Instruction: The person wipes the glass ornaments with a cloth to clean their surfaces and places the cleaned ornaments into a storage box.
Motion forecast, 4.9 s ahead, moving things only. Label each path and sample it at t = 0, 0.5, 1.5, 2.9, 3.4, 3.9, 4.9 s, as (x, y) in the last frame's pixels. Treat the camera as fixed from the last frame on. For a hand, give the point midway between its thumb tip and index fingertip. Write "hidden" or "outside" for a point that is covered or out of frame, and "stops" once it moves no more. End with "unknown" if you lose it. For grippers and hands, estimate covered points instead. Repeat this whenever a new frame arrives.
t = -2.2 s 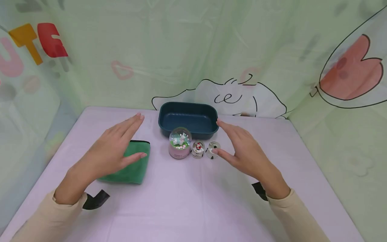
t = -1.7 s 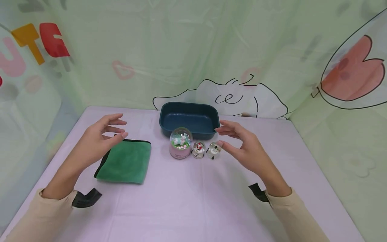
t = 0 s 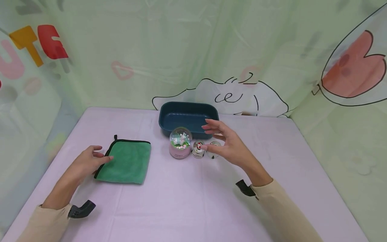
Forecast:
green cloth with black trim: (125, 161) (125, 161) (126, 159) (125, 150) (129, 148) (129, 147) (129, 145)
left hand: (116, 152) (119, 157) (128, 151) (124, 138) (127, 136) (128, 135) (127, 132)
right hand: (213, 134) (207, 134) (194, 137) (188, 140) (188, 136) (189, 135) (191, 124)

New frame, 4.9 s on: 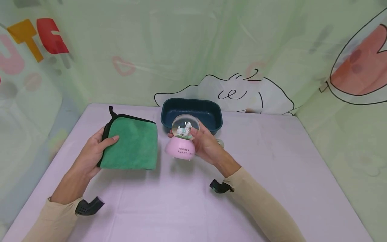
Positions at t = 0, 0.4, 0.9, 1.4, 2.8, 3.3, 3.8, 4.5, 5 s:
green cloth with black trim: (129, 143) (130, 136) (129, 132) (137, 134) (137, 129) (131, 129) (135, 131) (140, 139) (141, 133)
large snow globe with pink base: (183, 137) (187, 135) (189, 133) (180, 133) (172, 130) (172, 130) (163, 139) (163, 139) (169, 131)
left hand: (129, 130) (127, 129) (129, 131) (133, 130) (126, 148) (133, 137) (140, 131) (138, 118) (141, 121)
right hand: (194, 122) (196, 127) (196, 124) (191, 127) (186, 126) (187, 126) (177, 133) (176, 133) (185, 125)

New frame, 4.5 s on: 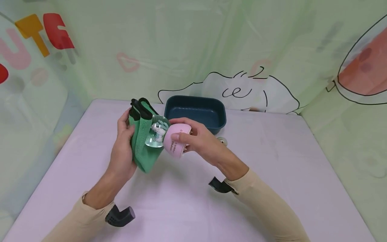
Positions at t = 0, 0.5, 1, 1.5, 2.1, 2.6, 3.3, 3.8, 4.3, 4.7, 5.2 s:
green cloth with black trim: (144, 136) (145, 130) (147, 122) (146, 119) (154, 127) (149, 118) (154, 124) (150, 125) (151, 125) (150, 124) (154, 127)
large snow globe with pink base: (167, 136) (173, 128) (177, 125) (174, 129) (177, 126) (171, 120) (175, 129) (175, 127) (175, 124) (172, 127) (174, 132)
left hand: (142, 115) (145, 118) (153, 130) (156, 120) (157, 115) (148, 107) (156, 106) (152, 112) (156, 114) (154, 112) (159, 112)
right hand: (180, 130) (189, 122) (193, 119) (190, 124) (192, 122) (184, 123) (189, 135) (191, 125) (190, 120) (187, 128) (188, 138)

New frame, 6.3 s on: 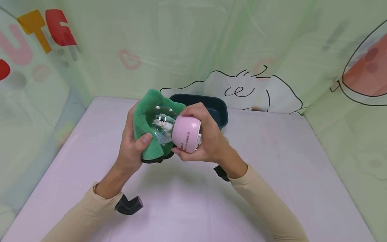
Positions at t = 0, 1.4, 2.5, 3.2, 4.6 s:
large snow globe with pink base: (174, 130) (172, 123) (177, 120) (177, 123) (177, 126)
left hand: (159, 114) (157, 110) (165, 114) (175, 117) (176, 117)
right hand: (188, 132) (188, 126) (191, 121) (190, 124) (190, 127)

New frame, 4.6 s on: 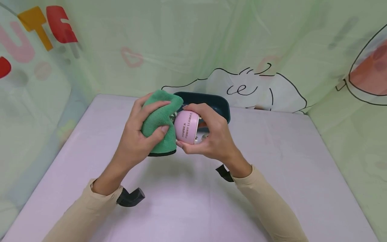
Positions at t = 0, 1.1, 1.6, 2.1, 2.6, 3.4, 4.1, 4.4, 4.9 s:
green cloth with black trim: (160, 123) hidden hidden (145, 120) (142, 126) (157, 129) (161, 132) (163, 137) (165, 130)
large snow globe with pink base: (178, 125) (172, 130) (172, 124) (169, 128) (173, 134) (179, 130) (181, 138) (181, 142) (189, 136)
right hand: (191, 126) (188, 132) (190, 128) (185, 132) (188, 136) (194, 127) (197, 138) (198, 145) (204, 136)

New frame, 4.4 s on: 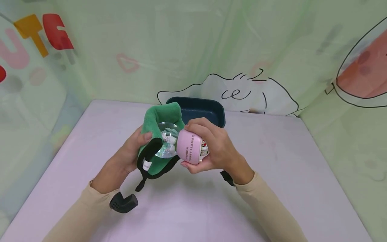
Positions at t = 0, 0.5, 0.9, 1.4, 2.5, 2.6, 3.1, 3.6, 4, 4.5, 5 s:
green cloth with black trim: (160, 138) (162, 131) (162, 131) (169, 131) (171, 120) (170, 122) (169, 127) (169, 124) (169, 125) (165, 124) (161, 121)
large snow globe with pink base: (178, 143) (185, 137) (185, 135) (189, 134) (190, 123) (190, 124) (185, 136) (188, 135) (189, 131) (187, 127) (185, 125)
left hand: (170, 126) (173, 123) (181, 131) (187, 138) (188, 111) (186, 111) (185, 114) (185, 114) (187, 122) (183, 123) (171, 117)
right hand: (194, 145) (200, 137) (200, 133) (201, 127) (204, 118) (202, 119) (198, 135) (200, 133) (202, 128) (204, 121) (205, 119)

